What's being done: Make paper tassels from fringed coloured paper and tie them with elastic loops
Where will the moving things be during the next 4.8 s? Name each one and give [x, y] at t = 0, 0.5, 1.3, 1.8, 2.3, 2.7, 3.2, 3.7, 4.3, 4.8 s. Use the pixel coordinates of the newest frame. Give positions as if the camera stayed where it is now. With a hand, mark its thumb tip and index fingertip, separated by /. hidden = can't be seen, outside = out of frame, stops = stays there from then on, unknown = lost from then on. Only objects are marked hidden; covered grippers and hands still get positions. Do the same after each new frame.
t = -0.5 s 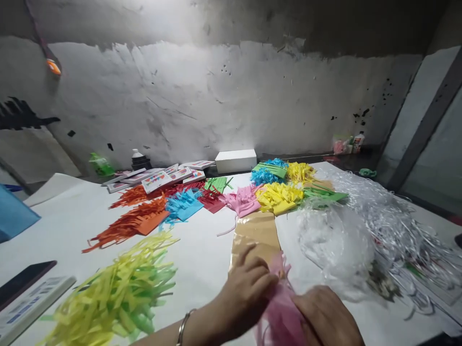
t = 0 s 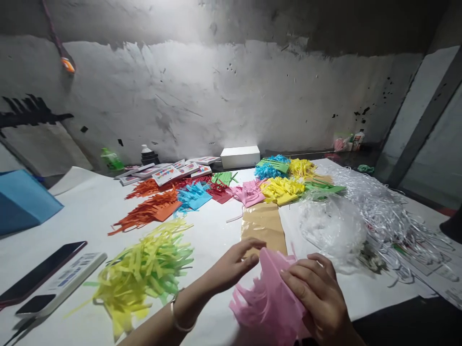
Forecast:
pink fringed paper tassel sheet: [271, 298] [275, 302] [308, 267] [256, 292] [256, 292] [257, 290] [256, 283] [253, 282] [257, 291] [256, 291]
pink fringed paper tassel sheet: [271, 298] [280, 303] [312, 265] [254, 285] [246, 291] stops
left hand: [259, 258]/[263, 251] [265, 264]/[254, 283] [273, 295]/[278, 291] [211, 292]/[215, 274] [243, 320]/[255, 320] [235, 307]/[247, 306] [240, 276]/[240, 286] [251, 290]/[254, 285] [240, 288]/[241, 296] [249, 294]/[248, 284]
right hand: [304, 297]/[283, 275] [310, 304]/[291, 280] [343, 257]/[329, 244] [279, 305]/[266, 303] [283, 310]/[278, 318] [276, 292]/[272, 304] [270, 269]/[267, 268] [262, 289]/[255, 288] [274, 283]/[274, 296] [264, 290]/[263, 303]

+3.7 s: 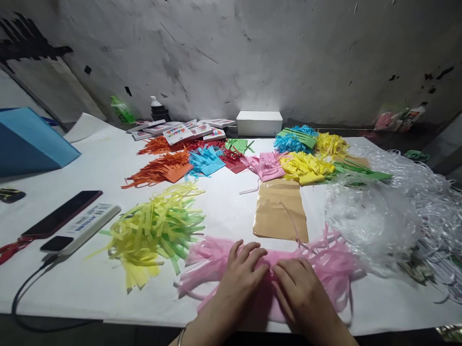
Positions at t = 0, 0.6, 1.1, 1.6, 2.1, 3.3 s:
pink fringed paper tassel sheet: [269, 264] [271, 272] [271, 273] [269, 287] [266, 284] [270, 289]
left hand: [265, 270]/[270, 267] [252, 264]/[252, 271] [261, 272]/[262, 263] [253, 283]/[257, 289] [257, 280]/[257, 282] [254, 277]/[256, 283]
right hand: [281, 276]/[271, 272] [293, 270]/[290, 282] [282, 276]/[279, 288] [291, 291]/[282, 290] [282, 284]/[275, 291] [287, 288]/[282, 299]

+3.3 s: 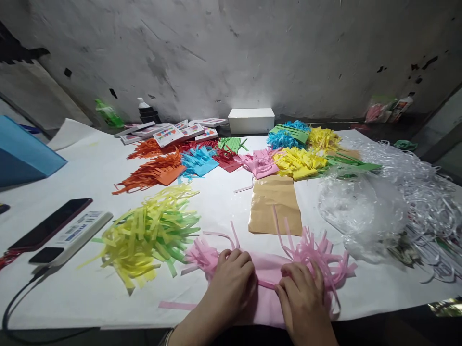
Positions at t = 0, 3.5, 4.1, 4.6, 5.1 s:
pink fringed paper tassel sheet: [266, 284] [334, 299] [310, 331] [293, 341] [268, 330]
left hand: [251, 273]/[253, 278] [368, 289]/[346, 278] [310, 319]/[316, 329] [297, 318]/[307, 332] [242, 306]/[249, 310]
right hand: [283, 281]/[278, 292] [363, 296]/[348, 298] [326, 336]/[313, 332] [307, 339]/[300, 326] unknown

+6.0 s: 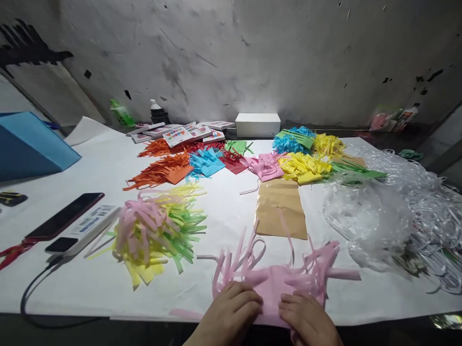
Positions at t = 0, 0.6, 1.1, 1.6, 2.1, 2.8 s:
pink fringed paper tassel sheet: [273, 288] [279, 281] [268, 295] [271, 305] [275, 313] [277, 314]
left hand: [252, 307]/[264, 315] [239, 277]/[244, 283] [245, 282]/[255, 275] [250, 300]/[255, 311] [264, 317]/[268, 324] [268, 315]/[272, 321]
right hand: [295, 318]/[280, 314] [315, 259]/[313, 250] [279, 318]/[269, 307] [293, 303]/[289, 313] [293, 320]/[285, 318] [298, 322]/[285, 318]

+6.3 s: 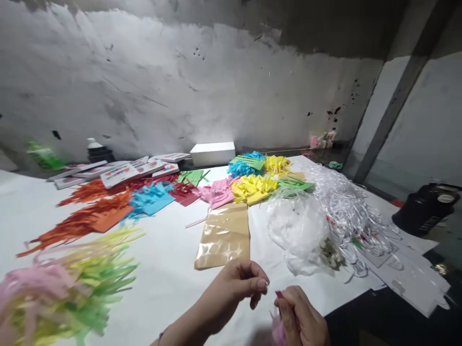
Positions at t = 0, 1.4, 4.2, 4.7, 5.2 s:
pink fringed paper tassel sheet: [279, 322] outside [72, 275] stops
left hand: [271, 285]/[264, 289] outside [189, 202]/[186, 198] unknown
right hand: [282, 302]/[274, 309] outside unknown

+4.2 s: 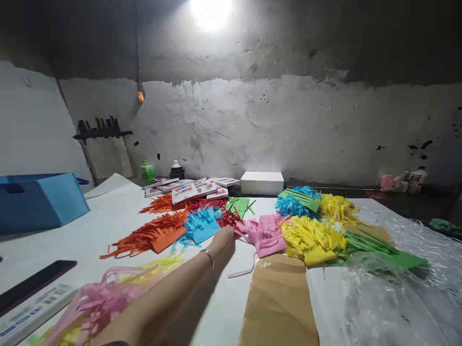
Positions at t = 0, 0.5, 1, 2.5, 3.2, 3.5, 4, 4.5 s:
stack of dark red fringed paper: [230, 220] hidden hidden outside hidden outside outside hidden

